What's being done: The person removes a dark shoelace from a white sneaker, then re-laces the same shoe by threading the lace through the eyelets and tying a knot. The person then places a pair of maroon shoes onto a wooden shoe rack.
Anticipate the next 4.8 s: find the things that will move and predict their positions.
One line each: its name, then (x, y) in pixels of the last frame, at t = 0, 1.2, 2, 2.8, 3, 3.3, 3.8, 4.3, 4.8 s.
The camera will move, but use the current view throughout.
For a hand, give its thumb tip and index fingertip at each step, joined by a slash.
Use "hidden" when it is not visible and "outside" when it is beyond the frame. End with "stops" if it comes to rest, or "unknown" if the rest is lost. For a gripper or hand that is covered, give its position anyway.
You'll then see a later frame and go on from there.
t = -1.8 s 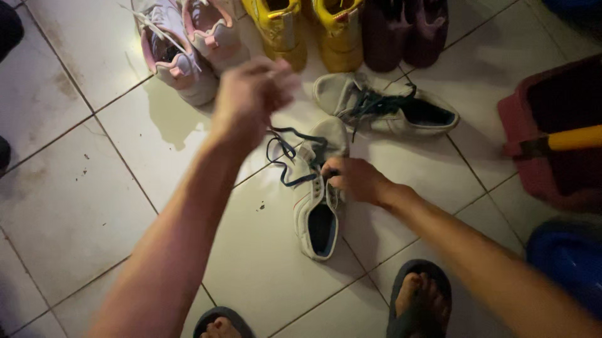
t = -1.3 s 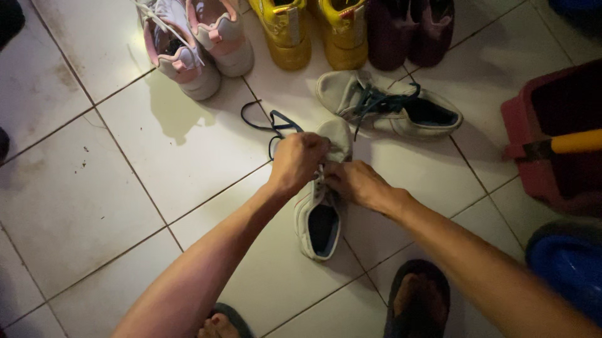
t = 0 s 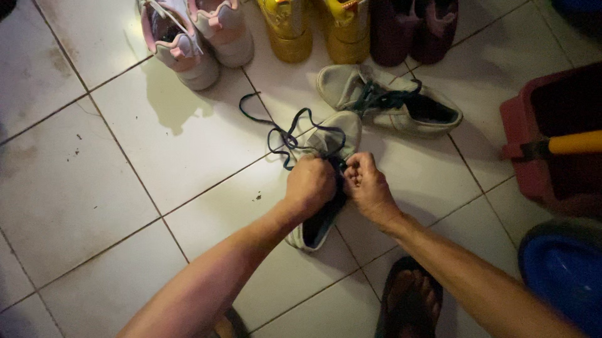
dark shoelace: (299, 139) (305, 141) (305, 141) (330, 166) (333, 168) (330, 168) (337, 168) stops
left hand: (326, 173)/(326, 176) (328, 173)/(331, 172) (324, 173)/(331, 168) (323, 182)/(317, 161) (322, 181)/(312, 171) (328, 200)/(321, 181) (325, 196)/(318, 180) (316, 205)/(313, 173) (324, 182)/(324, 176)
right hand: (345, 177)/(349, 162) (346, 182)/(343, 177) (344, 180)/(341, 175) (421, 161)/(431, 144) (357, 183)/(355, 167) (350, 184)/(352, 179) (418, 167)/(426, 151) (354, 180)/(359, 176) (353, 180)/(345, 169)

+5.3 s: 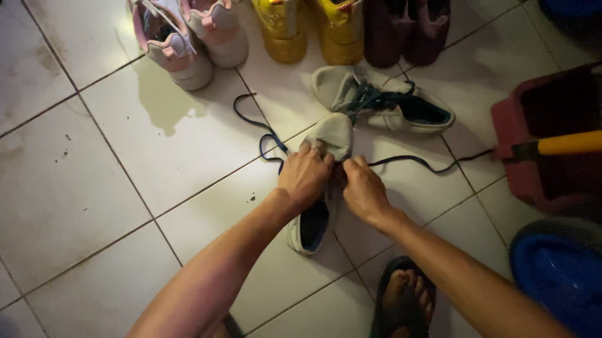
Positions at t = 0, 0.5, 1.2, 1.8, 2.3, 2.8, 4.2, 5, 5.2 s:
white canvas sneaker: (321, 182) (321, 185) (319, 185) (308, 178) (313, 177) (309, 178) (309, 178) (310, 173) (309, 172)
dark shoelace: (335, 163) (335, 167) (331, 167) (316, 162) (315, 158) (308, 158) (296, 154) (310, 152) (310, 151)
left hand: (324, 172)/(326, 162) (320, 173)/(323, 163) (320, 169)/(319, 165) (302, 158)/(298, 154) (288, 161)/(287, 154) (280, 137)/(282, 130) (348, 131)/(338, 150) (313, 183)/(294, 163) (311, 183)/(292, 164)
right hand: (355, 181)/(348, 175) (345, 181)/(342, 177) (343, 184)/(338, 181) (347, 175)/(350, 167) (346, 165)/(345, 172) (365, 105)/(361, 107) (355, 90)/(344, 98) (367, 110)/(368, 101) (375, 102)/(375, 99)

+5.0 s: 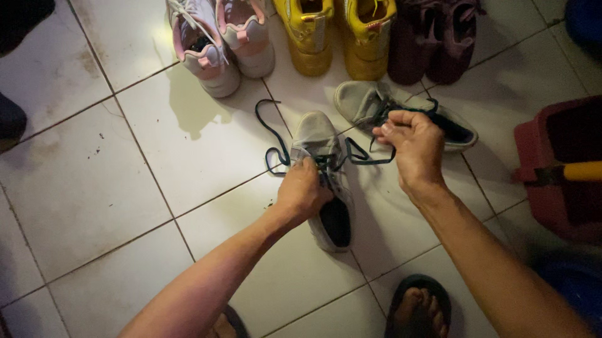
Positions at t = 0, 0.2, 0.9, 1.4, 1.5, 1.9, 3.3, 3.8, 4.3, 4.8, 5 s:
left hand: (328, 192)/(310, 170) (325, 191)/(308, 171) (309, 186)/(312, 180) (308, 187)/(318, 180) (309, 188)/(319, 181) (315, 174)/(314, 180) (328, 183)/(322, 177) (326, 172)/(321, 167) (332, 200)/(317, 173) (319, 202)/(304, 160) (324, 206)/(307, 163)
right hand: (388, 124)/(389, 115) (396, 117)/(396, 114) (324, 180)/(326, 178) (323, 178)/(324, 175) (324, 179)/(325, 175) (325, 176)/(325, 165) (351, 33)/(347, 41) (387, 18)/(386, 28) (345, 203)/(350, 179) (355, 204)/(358, 189) (345, 208)/(349, 179)

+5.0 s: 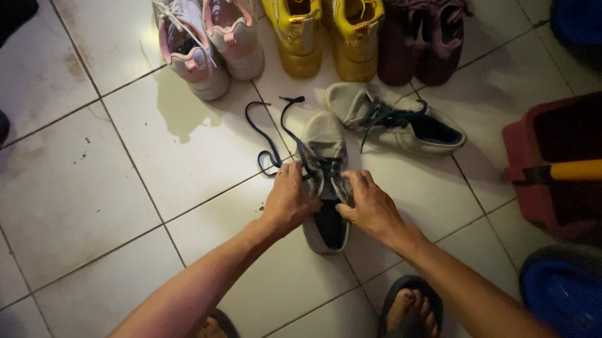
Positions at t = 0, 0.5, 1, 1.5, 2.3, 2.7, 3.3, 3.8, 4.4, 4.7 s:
left hand: (319, 205)/(301, 162) (295, 185)/(289, 171) (301, 163)/(298, 164) (327, 151)/(319, 152) (314, 155)/(314, 154) (310, 150)/(307, 155) (300, 159)/(300, 161) (287, 129)/(283, 142) (279, 76)/(290, 78) (250, 60)/(260, 60)
right hand: (340, 207)/(344, 178) (342, 166)/(337, 156) (318, 166)/(309, 154) (311, 158)/(309, 153) (323, 147)/(317, 139) (329, 152)/(323, 138) (334, 141)/(337, 149) (338, 107)/(334, 107) (324, 151)/(320, 149) (323, 160)/(321, 160)

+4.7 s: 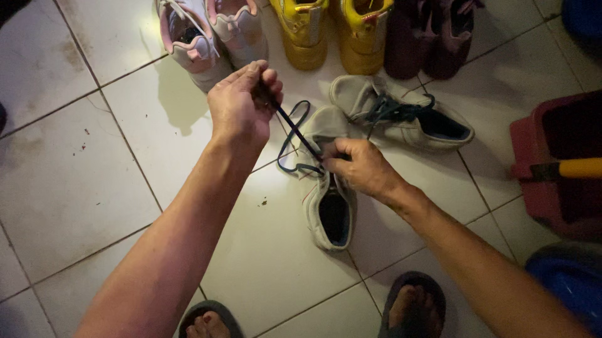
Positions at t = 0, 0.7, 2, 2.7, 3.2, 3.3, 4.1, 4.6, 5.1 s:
dark shoelace: (310, 152) (307, 155) (309, 142) (307, 151) (307, 153) (308, 153) (323, 155) (333, 165) (333, 169)
left hand: (252, 63)/(262, 63) (232, 42)/(240, 43) outside (332, 175)/(333, 175) (337, 188)/(332, 187) (338, 188)/(336, 185) (335, 182)/(331, 148) (334, 200)/(308, 147) (330, 200)/(306, 157)
right hand: (325, 164)/(323, 164) (331, 175)/(329, 172) (360, 147)/(362, 133) (357, 185)/(351, 173) (360, 188)/(348, 181) (359, 186)/(348, 178) (384, 166)/(377, 168) (405, 168)/(401, 154) (400, 167)/(398, 170)

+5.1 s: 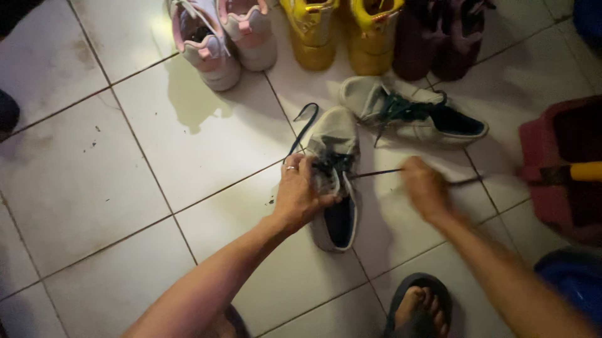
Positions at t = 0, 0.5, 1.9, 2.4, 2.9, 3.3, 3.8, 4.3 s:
dark shoelace: (339, 169) (340, 168) (341, 167) (342, 167) (340, 149) (341, 158) stops
left hand: (335, 200)/(313, 156) (335, 201)/(316, 162) (322, 203)/(312, 161) (324, 207)/(321, 168) (358, 133)/(380, 167) (312, 100)/(324, 114) (286, 70)/(300, 81) (277, 57)/(297, 68)
right hand: (407, 169)/(404, 172) (368, 179)/(366, 169) (375, 184)/(370, 175) (390, 163)/(385, 154) (360, 174)/(354, 176) (380, 172)/(374, 176) (389, 173)/(382, 176) (394, 173)/(388, 171)

